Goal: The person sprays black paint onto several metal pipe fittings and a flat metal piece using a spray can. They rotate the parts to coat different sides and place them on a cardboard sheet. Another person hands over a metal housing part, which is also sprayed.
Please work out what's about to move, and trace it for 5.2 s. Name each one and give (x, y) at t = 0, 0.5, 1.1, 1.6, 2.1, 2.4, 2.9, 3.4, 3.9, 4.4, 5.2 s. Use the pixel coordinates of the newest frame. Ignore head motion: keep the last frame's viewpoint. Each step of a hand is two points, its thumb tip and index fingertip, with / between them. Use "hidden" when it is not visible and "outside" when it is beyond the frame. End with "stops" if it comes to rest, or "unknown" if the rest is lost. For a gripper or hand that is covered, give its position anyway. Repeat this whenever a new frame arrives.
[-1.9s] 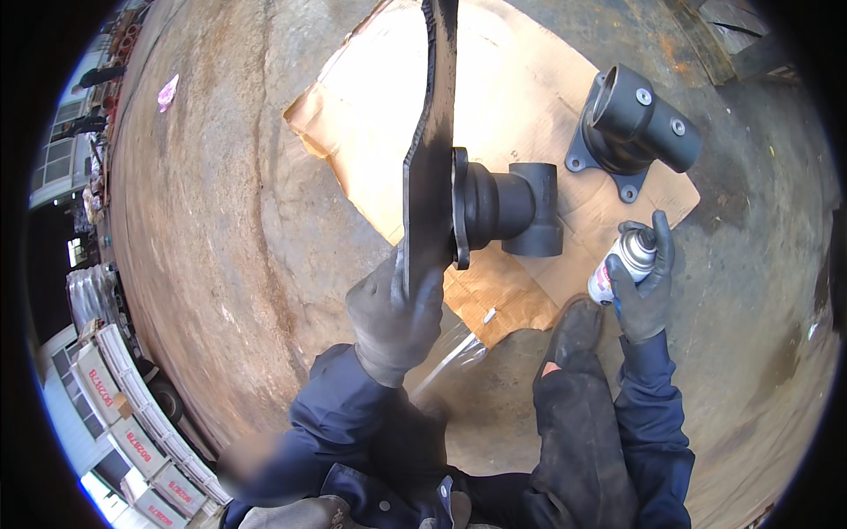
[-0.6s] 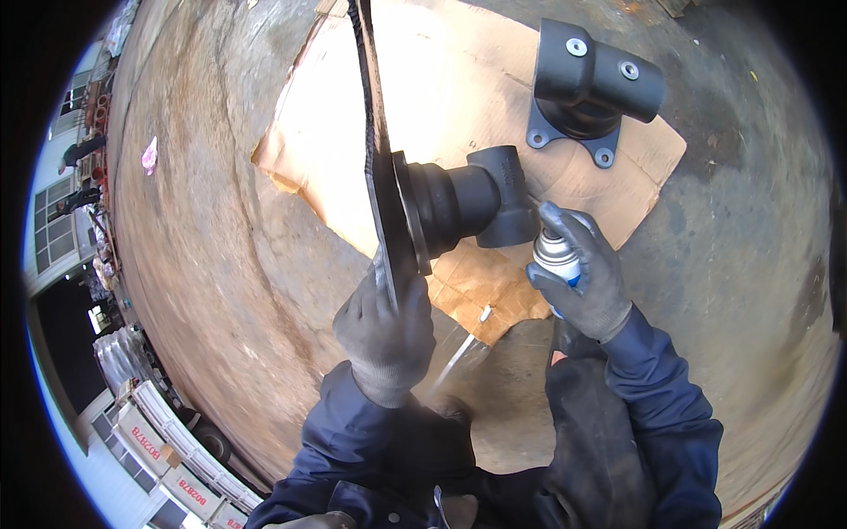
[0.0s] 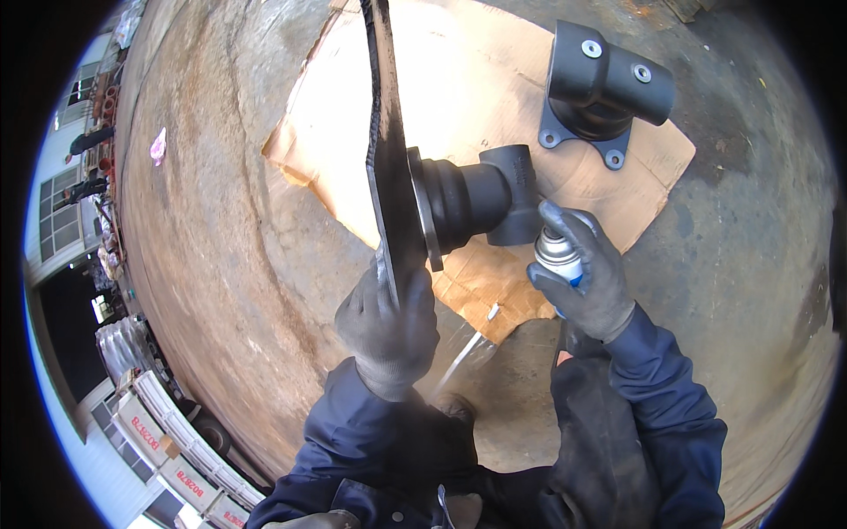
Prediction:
spray paint can: (560, 262) (556, 259) (554, 256) (528, 287) (517, 280) (522, 257) (523, 230) (533, 285) (527, 306) (560, 267) (564, 283)
left hand: (413, 271)/(409, 232) (402, 263)/(390, 224) (416, 253)/(407, 211) (409, 255)/(397, 213) (410, 253)/(397, 213) stops
right hand: (537, 273)/(546, 205) (532, 272)/(541, 204) (532, 267)/(537, 198) (504, 296)/(498, 230) (501, 290)/(487, 226) (504, 274)/(500, 207) (505, 238)/(508, 168) (509, 294)/(510, 224) (505, 312)/(500, 252) (536, 276)/(551, 208) (544, 290)/(554, 230)

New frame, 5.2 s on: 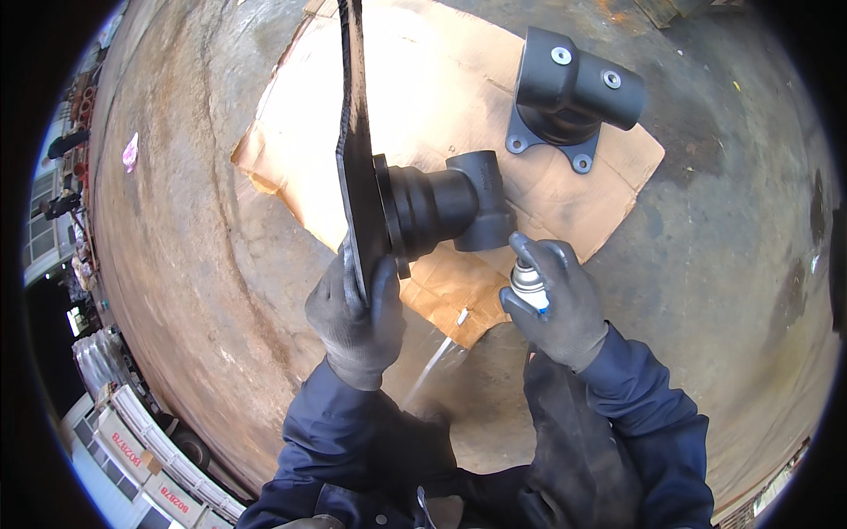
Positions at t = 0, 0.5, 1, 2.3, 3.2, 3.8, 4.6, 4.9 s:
flat black notched plate: (355, 135) (350, 130) (279, 113) (300, 122) (300, 122) (300, 122) (294, 116) (300, 114)
spray paint can: (532, 287) (567, 252) (658, 210) (650, 169) stops
black flanged T-shaped pipe fitting: (442, 208) (442, 208) (442, 208) (443, 210) (434, 288) (436, 228) (438, 217) (438, 217)
left hand: (383, 263)/(369, 222) (372, 260)/(356, 221) (257, 171)/(265, 172) (350, 161)/(407, 171) (351, 266)/(414, 259) (354, 215)/(417, 217) (348, 166)/(308, 192) (347, 160)/(323, 182)
right hand: (513, 294)/(521, 236) (545, 253)/(572, 193) (650, 202)/(704, 177) (512, 164)/(500, 162) (510, 234)/(475, 217) (518, 199)/(491, 162) (593, 240)/(587, 216) (598, 241)/(591, 218)

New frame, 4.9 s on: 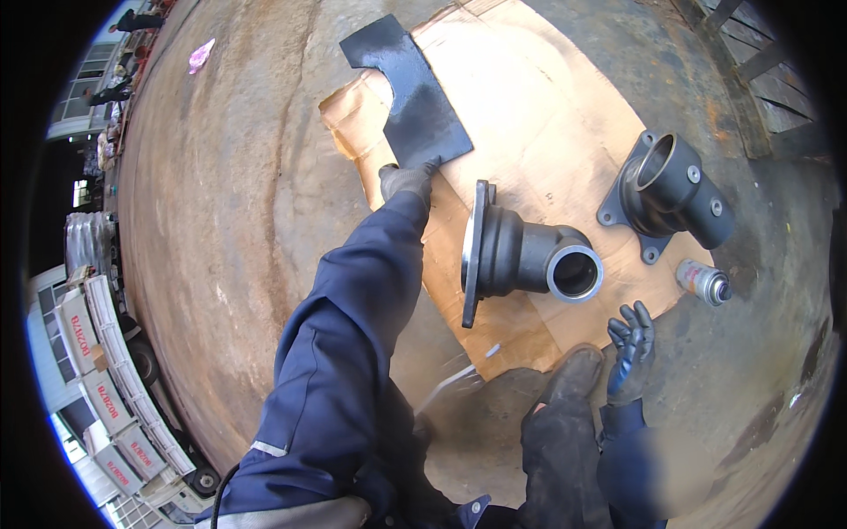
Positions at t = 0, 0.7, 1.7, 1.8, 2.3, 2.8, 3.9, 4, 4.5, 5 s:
flat black notched plate: (416, 95) (361, 117) (451, 195) (447, 195) (456, 197) (452, 200) (443, 192) (445, 190) (446, 179) (448, 169)
spray paint can: (701, 280) (701, 282) (630, 370) (626, 372) (617, 375) (608, 371) (592, 369) stops
left hand: (436, 159)/(400, 169) (328, 227)/(334, 220) (418, 319)/(417, 312) (420, 318)/(417, 310) (432, 313)/(426, 304) (434, 308)/(428, 300) (439, 284)/(431, 284) (443, 281)/(432, 282) (450, 285)/(432, 239) (450, 290)/(440, 228)
right hand: (640, 326)/(638, 303) (685, 289)/(736, 293) (650, 349)/(688, 303) (645, 350)/(681, 303) (631, 356)/(667, 303) (620, 356)/(656, 302) (601, 354)/(633, 295) (598, 356)/(630, 296) unknown

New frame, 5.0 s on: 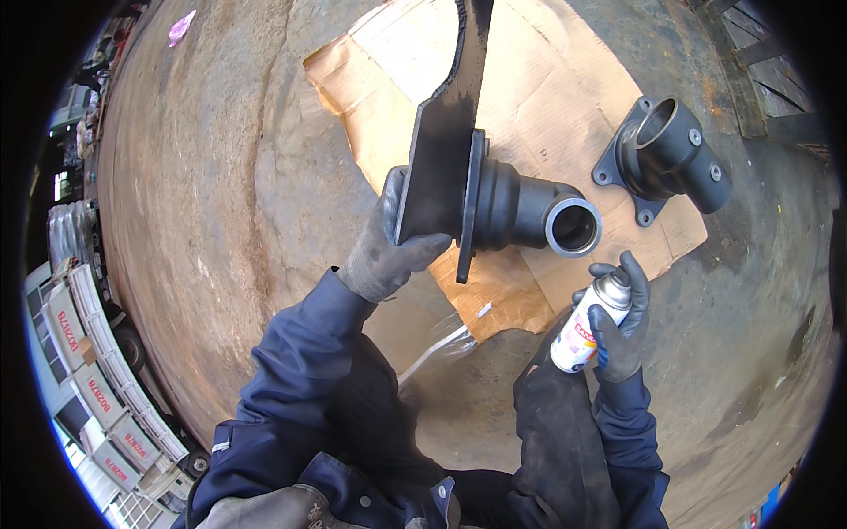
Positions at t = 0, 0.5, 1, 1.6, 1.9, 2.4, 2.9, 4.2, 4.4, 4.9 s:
spray paint can: (590, 324) (591, 312) (580, 287) (563, 283) (552, 293) (538, 270) (547, 228) (540, 291) (537, 322) (552, 324)
left hand: (445, 241)/(434, 176) (450, 244)/(439, 190) (451, 243)/(437, 181) (456, 245)/(444, 192) stops
right hand: (592, 311)/(622, 254) (591, 300)/(621, 238) (557, 294)/(592, 212) (535, 289)/(562, 217) (527, 303)/(547, 233) (521, 281)/(525, 218) (525, 243)/(542, 170) (517, 297)/(531, 237) (517, 323)/(532, 268) (537, 317)/(550, 267)

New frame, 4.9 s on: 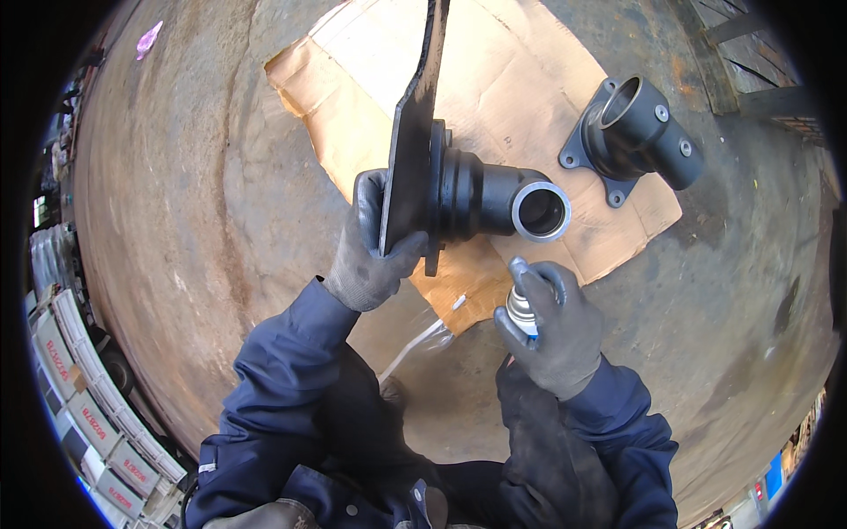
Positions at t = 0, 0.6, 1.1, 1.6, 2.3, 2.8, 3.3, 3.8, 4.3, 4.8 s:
flat black notched plate: (417, 103) (388, 83) (332, 58) (353, 70) stops
spray paint can: (524, 311) (611, 302) (673, 231) stops
black flanged T-shaped pipe fitting: (492, 200) (492, 200) (492, 200) (492, 200) (487, 200) (494, 219) (509, 267) (504, 272) (488, 210) (484, 210)
left hand: (418, 237)/(404, 186) (322, 187)/(346, 194) (302, 126)/(305, 124) (358, 158)/(367, 173) (398, 156)/(427, 176) (393, 187)/(462, 204) (427, 218)/(499, 253) (444, 242)/(486, 257) (403, 159)/(459, 186) (339, 127)/(359, 140)
right hand: (509, 305)/(517, 253) (589, 297)/(648, 257) (668, 224)/(714, 223) (636, 262)/(664, 257) (561, 162)/(561, 148) (570, 208)/(574, 179) (576, 260)/(581, 233) (570, 241)/(558, 219) (564, 169)/(548, 155) (624, 267)/(645, 260)

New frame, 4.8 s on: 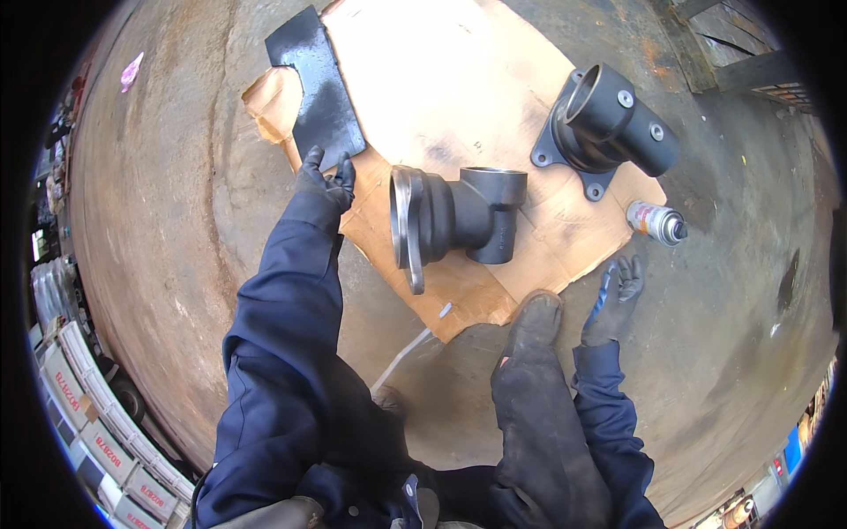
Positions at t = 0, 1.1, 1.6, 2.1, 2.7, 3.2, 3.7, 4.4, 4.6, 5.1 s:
flat black notched plate: (322, 90) (309, 83) (308, 61) (307, 72) (313, 77) (315, 78) (315, 75) (309, 85) (310, 84) (316, 121)
spray paint can: (655, 222) (610, 274) (587, 301) (548, 303) (561, 284) (572, 288) (571, 295) (532, 327) (520, 297) (533, 328)
left hand: (317, 148)/(338, 158) (292, 156)/(298, 159) (279, 163)/(287, 163) (277, 182)/(286, 186) (279, 181)/(288, 181) (280, 184)/(289, 181) (280, 183)/(289, 179) (277, 188)/(285, 177) (277, 187)/(286, 177) (288, 237)/(286, 219)
right hand: (611, 261)/(633, 251) (598, 272)/(649, 231) (582, 295)/(619, 236) (524, 307)/(557, 253) (531, 284)/(571, 235) (543, 283)/(588, 235) (542, 289)/(587, 242) (514, 324)/(538, 277) (504, 304)/(523, 252) (512, 329)/(541, 280)

